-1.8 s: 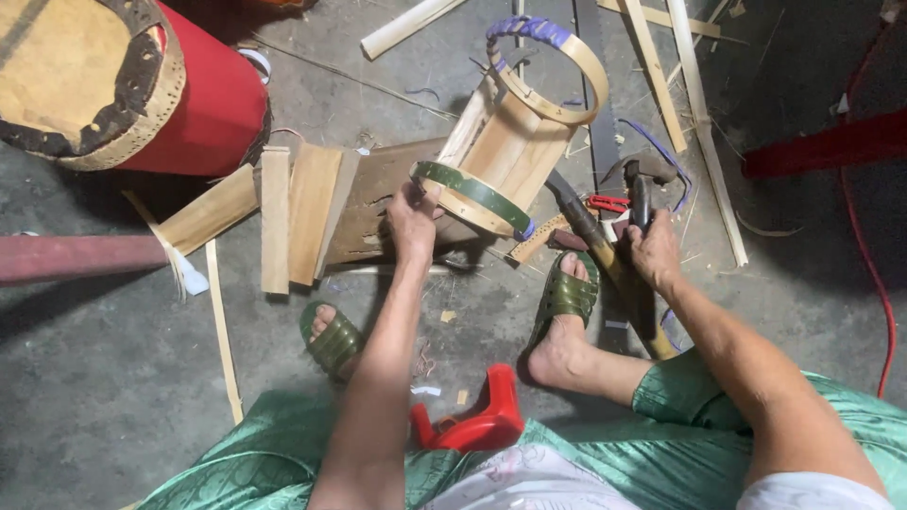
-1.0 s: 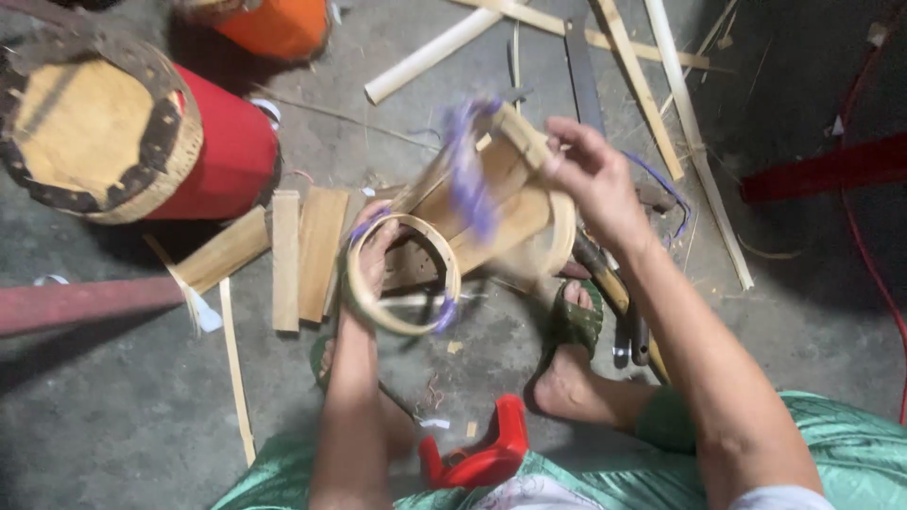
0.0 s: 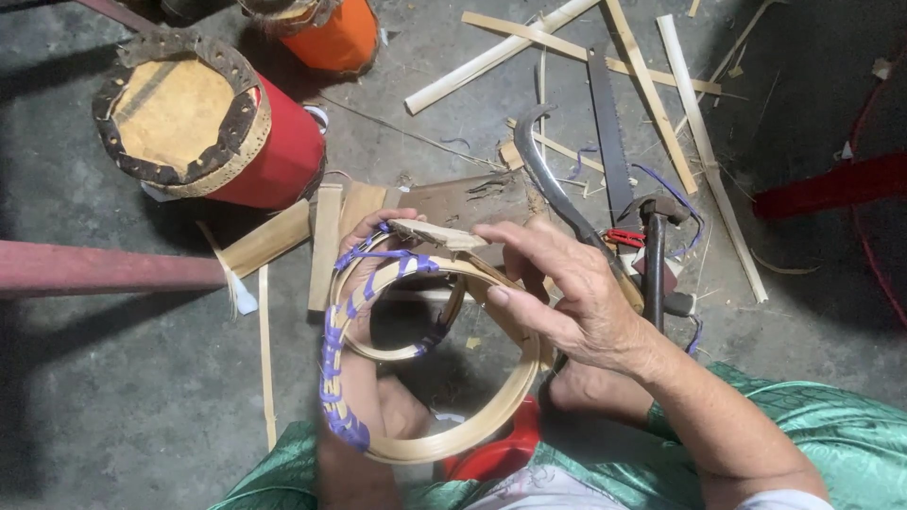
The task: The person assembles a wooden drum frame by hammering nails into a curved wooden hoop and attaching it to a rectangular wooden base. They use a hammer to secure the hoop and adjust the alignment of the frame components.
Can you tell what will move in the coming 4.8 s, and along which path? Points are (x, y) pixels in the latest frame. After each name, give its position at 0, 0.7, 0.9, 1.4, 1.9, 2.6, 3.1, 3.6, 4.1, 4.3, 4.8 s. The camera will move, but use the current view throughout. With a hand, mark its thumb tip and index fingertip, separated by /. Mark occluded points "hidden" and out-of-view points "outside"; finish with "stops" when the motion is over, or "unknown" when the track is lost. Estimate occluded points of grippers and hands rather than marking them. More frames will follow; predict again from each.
wooden drum frame with hoops: (432, 319) (398, 298) (388, 303) (432, 262) (482, 249) (473, 247) (475, 248) (467, 246) (446, 257) (442, 253) (451, 253)
left hand: (404, 234)/(400, 212) (297, 279)/(271, 258) (282, 286)/(259, 267) (370, 234)/(372, 210) (402, 222)/(414, 208) (421, 222)/(408, 215) (413, 219)/(406, 222) (382, 222)/(397, 242) (498, 224)/(503, 223) (496, 222)/(499, 226) (509, 206)/(512, 215)
right hand: (492, 287)/(482, 222) (542, 322)/(531, 297) (541, 327)/(532, 295) (529, 213)/(519, 184) (531, 229)/(532, 218) (529, 220)/(536, 214) (526, 224)/(533, 216) (526, 230)/(528, 221) (525, 234)/(525, 218) (519, 233)/(525, 217) (531, 228)/(536, 218)

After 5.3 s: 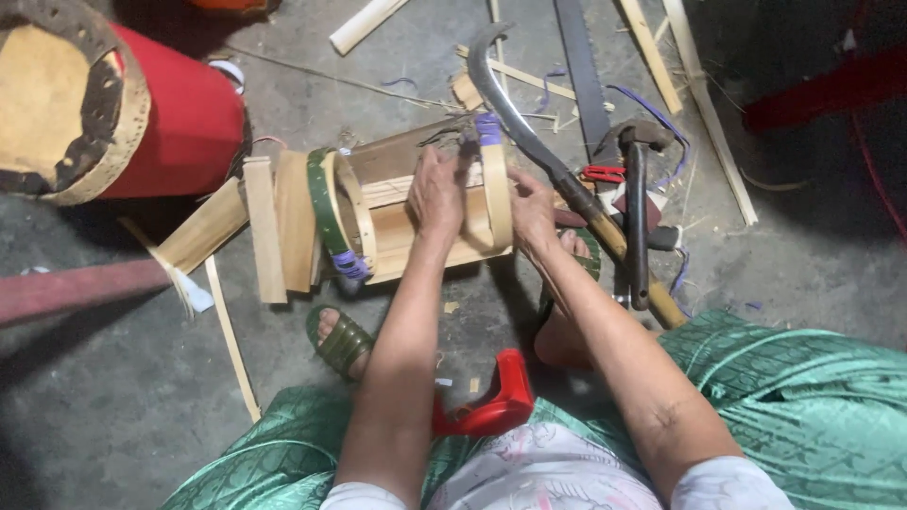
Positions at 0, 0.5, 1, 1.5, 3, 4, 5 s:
wooden drum frame with hoops: (407, 213) (399, 208) (397, 209) (408, 225) (396, 205) (397, 200) (398, 195)
left hand: (464, 155)/(455, 166) (468, 147)/(451, 157) (467, 164)/(469, 161) (468, 164)/(474, 163) (467, 168)/(461, 171) (497, 189)/(478, 162) (497, 183)/(476, 167)
right hand: (501, 184)/(501, 167) (489, 183)/(495, 167) (488, 173)/(494, 164) (495, 174)/(497, 163) (488, 186)/(492, 172) (488, 194)/(491, 180) (489, 199)/(494, 173)

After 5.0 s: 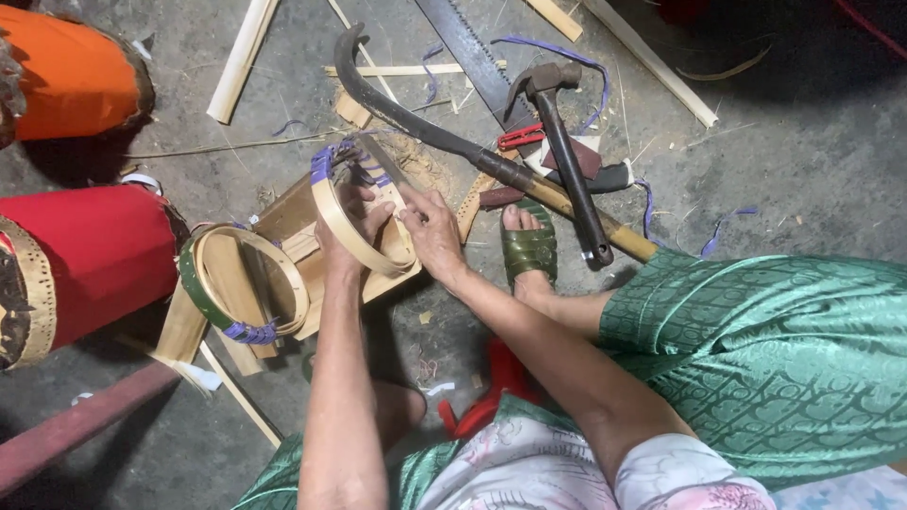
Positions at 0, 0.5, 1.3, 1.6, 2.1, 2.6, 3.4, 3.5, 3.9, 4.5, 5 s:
wooden drum frame with hoops: (306, 252) (307, 253) (304, 252) (308, 256) (320, 256) (316, 254) (320, 259) (321, 260) (317, 259) (316, 269) (330, 271)
claw hammer: (563, 150) (563, 150) (563, 150) (563, 150) (568, 154) (510, 107) (344, 131) (343, 129) (326, 120) (312, 139) (332, 182)
left hand: (399, 201)/(375, 192) (396, 201)/(378, 199) (390, 197)/(367, 194) (389, 168)/(337, 176) (382, 177)/(369, 175) (373, 176)/(371, 177) (355, 165)/(366, 192) (357, 168)/(369, 191) (352, 173)/(366, 195) (343, 181)/(365, 190) (363, 196)/(356, 194)
right hand: (402, 216)/(399, 189) (407, 215)/(394, 191) (404, 215)/(394, 191) (408, 213)/(399, 191) (582, 187)/(564, 190) (481, 141)/(485, 133) (283, 125)/(295, 107) (281, 116)/(292, 99) (269, 117)/(277, 99) (293, 167)/(308, 146) (307, 211)/(317, 180)

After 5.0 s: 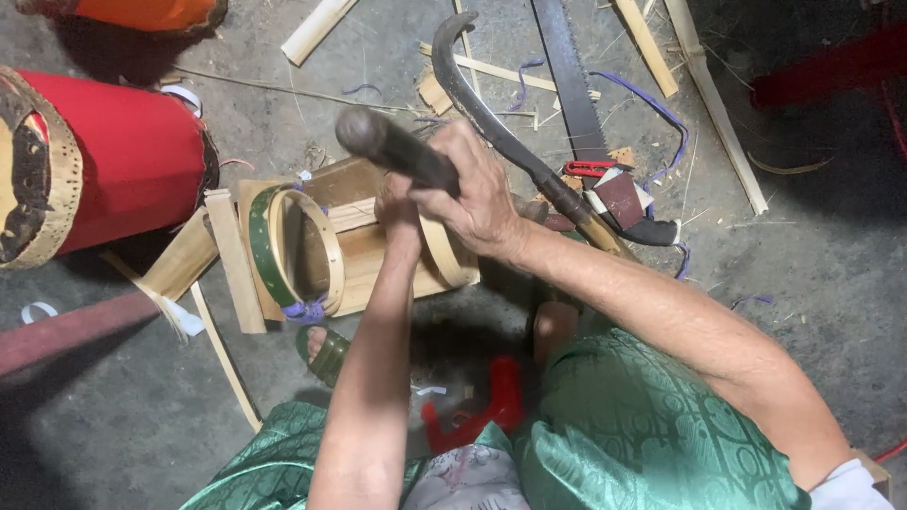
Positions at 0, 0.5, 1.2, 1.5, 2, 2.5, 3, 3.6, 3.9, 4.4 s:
claw hammer: (432, 167) (448, 141) (519, 249) (494, 245) (457, 248) (474, 214) (447, 240) (514, 183) (570, 161) (515, 152)
left hand: (417, 180)/(406, 175) (416, 162)/(432, 184) (438, 167)/(439, 179) (432, 169)/(442, 179) (427, 155)/(437, 175) (430, 163)/(431, 181) (437, 169)/(435, 180) (443, 162)/(446, 162) (431, 163)/(447, 174) (439, 176)/(445, 173)
right hand: (411, 192)/(423, 162) (426, 163)/(430, 142) (495, 278)/(486, 254) (485, 269)/(466, 244) (460, 270)/(424, 251) (458, 232)/(462, 210) (440, 266)/(413, 253) (492, 197)/(495, 172) (546, 174)/(545, 150) (487, 141)/(512, 119)

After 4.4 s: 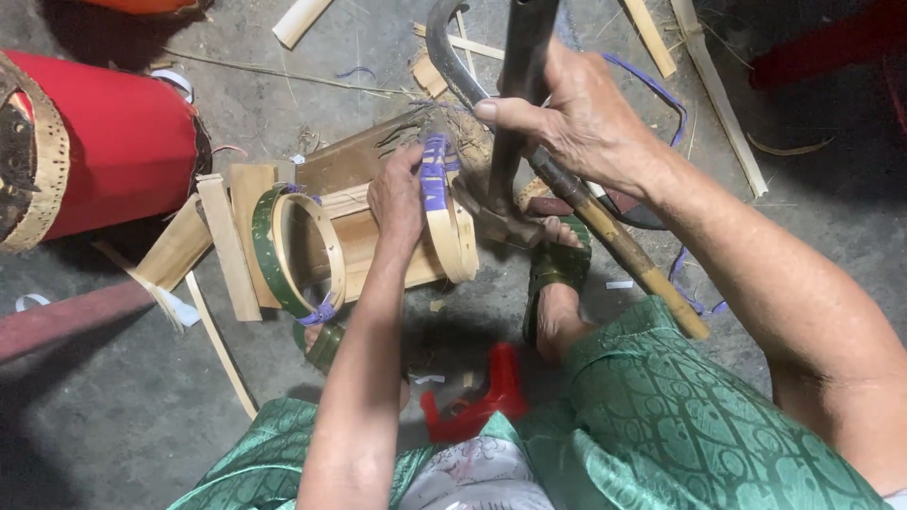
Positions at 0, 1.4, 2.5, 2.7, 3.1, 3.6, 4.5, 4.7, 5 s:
wooden drum frame with hoops: (364, 234) (357, 228) (364, 232) (367, 241) (372, 253) (392, 261) (497, 343) (477, 347) (446, 359)
claw hammer: (513, 120) (488, 227) (629, 92) (603, 134) (700, 135) (705, 139) (682, 126) (637, 154) (616, 156)
left hand: (437, 156)/(443, 153) (435, 153)/(444, 161) (442, 151)/(431, 178) (456, 156)/(452, 176) (458, 174)/(442, 198) (459, 175)/(463, 175) (461, 312)/(454, 283) (466, 336)/(447, 304) (434, 341)/(420, 306)
right hand: (484, 107)/(510, 86) (504, 224)/(473, 226) (620, 46)/(634, 47) (560, 147)/(575, 127) (660, 112)/(680, 123) (837, 50)/(754, 122) (645, 101)/(660, 124) (551, 166)/(574, 163) (550, 184)/(555, 184)

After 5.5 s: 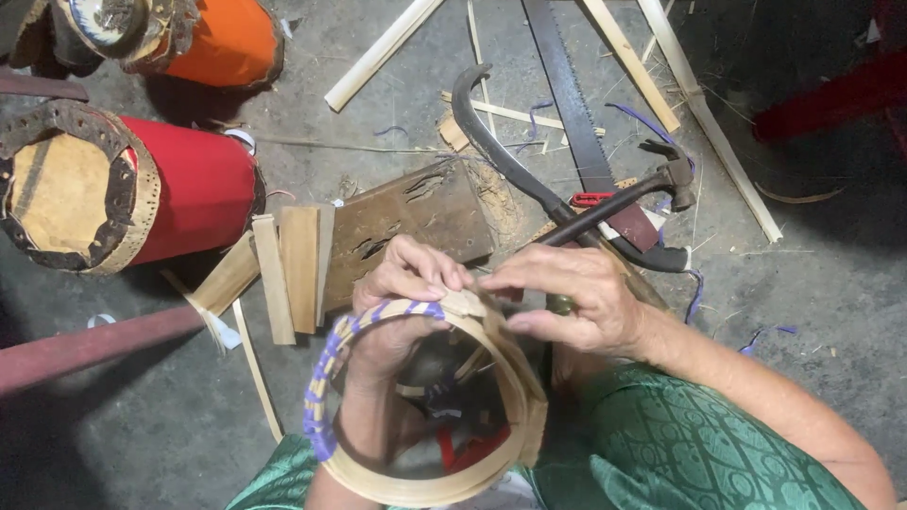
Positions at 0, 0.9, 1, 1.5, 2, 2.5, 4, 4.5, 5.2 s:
wooden drum frame with hoops: (432, 382) (457, 356) (457, 357) (453, 343) (415, 295) (412, 284) (390, 265) stops
left hand: (451, 327)/(437, 301) (475, 310)/(452, 297) (468, 311)/(449, 297) (479, 257)/(461, 254) (473, 225)/(459, 195) (462, 225)/(459, 212) (445, 217)/(454, 218) (439, 210)/(436, 212) (477, 205)/(459, 189)
right hand: (504, 325)/(481, 288) (517, 303)/(509, 279) (518, 307)/(507, 280) (488, 268)/(484, 243) (478, 223)/(470, 210) (478, 219)/(478, 200) (476, 230)/(471, 214) (475, 231)/(471, 213) (474, 233)/(475, 230)

